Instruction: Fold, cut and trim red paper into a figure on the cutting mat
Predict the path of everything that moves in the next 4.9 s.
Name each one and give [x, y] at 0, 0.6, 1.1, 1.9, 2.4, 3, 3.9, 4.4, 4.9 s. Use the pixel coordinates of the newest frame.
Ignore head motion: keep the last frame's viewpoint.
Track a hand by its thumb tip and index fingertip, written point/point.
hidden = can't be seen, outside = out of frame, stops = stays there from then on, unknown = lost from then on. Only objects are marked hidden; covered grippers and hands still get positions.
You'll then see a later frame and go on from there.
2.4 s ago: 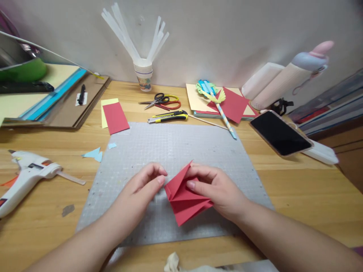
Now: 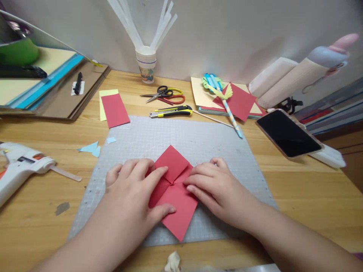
left hand: [169, 201]/[167, 172] [168, 203]/[167, 167] [167, 201]/[167, 168] [169, 201]/[167, 165] [160, 185]/[160, 184] [164, 201]/[160, 184] [165, 201]/[159, 185] [164, 200]/[159, 185] [166, 198]/[162, 184]
right hand: [190, 185]/[186, 189] [183, 199]/[174, 176] [182, 199]/[172, 186] [182, 194]/[170, 183] [180, 200]/[170, 186] [181, 193]/[170, 182] [184, 203]/[174, 201] [184, 203]/[171, 195] [182, 208]/[168, 195]

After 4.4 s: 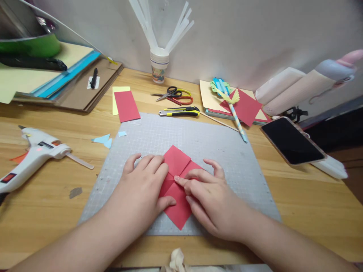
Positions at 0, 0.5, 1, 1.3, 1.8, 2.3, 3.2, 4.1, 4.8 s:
folded red paper: [175, 184] [175, 184] [177, 186] [179, 185] [177, 175] [181, 174] [178, 183] [180, 182] [180, 180]
left hand: [169, 193]/[166, 179] [171, 191]/[168, 178] [177, 193]/[173, 180] [176, 191]/[177, 181] [168, 200]/[177, 184] [183, 194]/[180, 192] [147, 202]/[168, 179] [160, 168]/[153, 151] [165, 195]/[181, 184]
right hand: [190, 196]/[178, 188] [187, 202]/[174, 188] [199, 188]/[193, 188] [198, 183]/[189, 181] [197, 185]/[185, 178] [206, 180]/[197, 174] [205, 172]/[196, 170] [200, 172]/[215, 187] [194, 189]/[176, 178]

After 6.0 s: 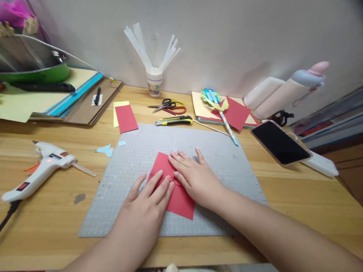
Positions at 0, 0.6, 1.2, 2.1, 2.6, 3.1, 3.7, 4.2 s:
left hand: [165, 201]/[175, 187] [165, 201]/[176, 186] [167, 205]/[175, 188] [161, 242]/[176, 222] [161, 199]/[161, 178] [163, 198]/[171, 188] [166, 199]/[175, 185] [167, 199]/[173, 183]

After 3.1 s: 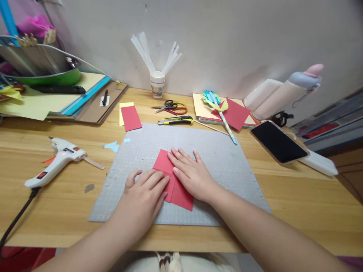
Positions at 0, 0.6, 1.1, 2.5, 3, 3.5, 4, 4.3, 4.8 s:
folded red paper: [172, 178] [174, 177] [175, 177] [173, 177] [173, 177] [173, 178] [163, 184] [165, 187] [170, 183]
yellow and black utility knife: [176, 121] [176, 121] [176, 121] [176, 121] [174, 121] [224, 157] [219, 210] [227, 205] [227, 193]
left hand: [164, 189]/[172, 182] [167, 191]/[176, 178] [168, 191]/[174, 177] [146, 190]/[153, 175] [148, 192]/[155, 177] [169, 203]/[168, 170] [154, 208]/[157, 180] [160, 200]/[163, 176] [175, 175]/[173, 155]
right hand: [175, 169]/[167, 155] [182, 179]/[170, 169] [185, 164]/[174, 152] [198, 175]/[190, 176] [183, 124]/[176, 116] [221, 160]/[212, 156] [225, 215]/[214, 214] [228, 204]/[224, 215] [224, 202]/[223, 180]

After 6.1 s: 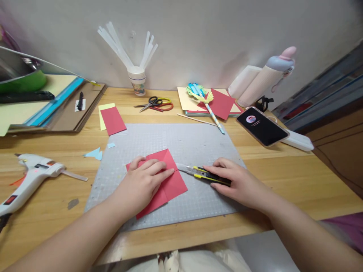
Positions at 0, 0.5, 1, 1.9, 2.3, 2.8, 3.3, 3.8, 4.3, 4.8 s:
yellow and black utility knife: [210, 176] [210, 179] [209, 183] [204, 184] [200, 184] [198, 185] [196, 191] [193, 198] [195, 199] [212, 205]
left hand: [160, 176]/[174, 174] [162, 176]/[174, 175] [161, 182]/[167, 185] [159, 183]/[166, 184] [153, 186]/[163, 183] [149, 184]/[161, 183] [151, 184]/[158, 185] [152, 184]/[158, 186] [152, 184]/[159, 185] [158, 205]/[160, 197]
right hand: [216, 182]/[201, 169] [216, 187]/[200, 172] [216, 192]/[200, 176] [212, 191]/[195, 178] [211, 191]/[194, 177] [210, 193]/[194, 178] [208, 199]/[193, 185] [204, 208]/[189, 190] [209, 209]/[193, 191] [225, 214]/[209, 195]

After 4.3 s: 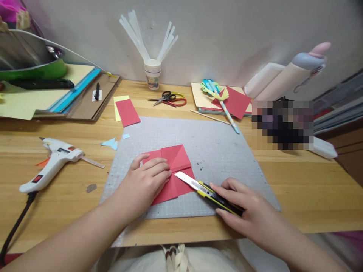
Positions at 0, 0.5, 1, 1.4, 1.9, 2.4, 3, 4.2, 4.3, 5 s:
yellow and black utility knife: [211, 194] [231, 201] [214, 216] [209, 215] [208, 206] [203, 195] [198, 183] [234, 162] [234, 156] [237, 186]
left hand: [166, 176]/[172, 178] [172, 196]/[174, 189] [168, 197]/[176, 190] [168, 190]/[173, 189] [165, 189]/[172, 189] [160, 186]/[171, 187] [154, 186]/[168, 187] [158, 185]/[169, 185] [154, 184]/[166, 180] [163, 189]/[170, 178]
right hand: [222, 206]/[205, 186] [241, 212]/[223, 192] [229, 227]/[209, 212] [226, 227]/[205, 212] [222, 217]/[204, 203] [220, 204]/[201, 194] [215, 189]/[197, 181] [238, 170]/[228, 156] [238, 163]/[232, 149] [237, 188]/[227, 174]

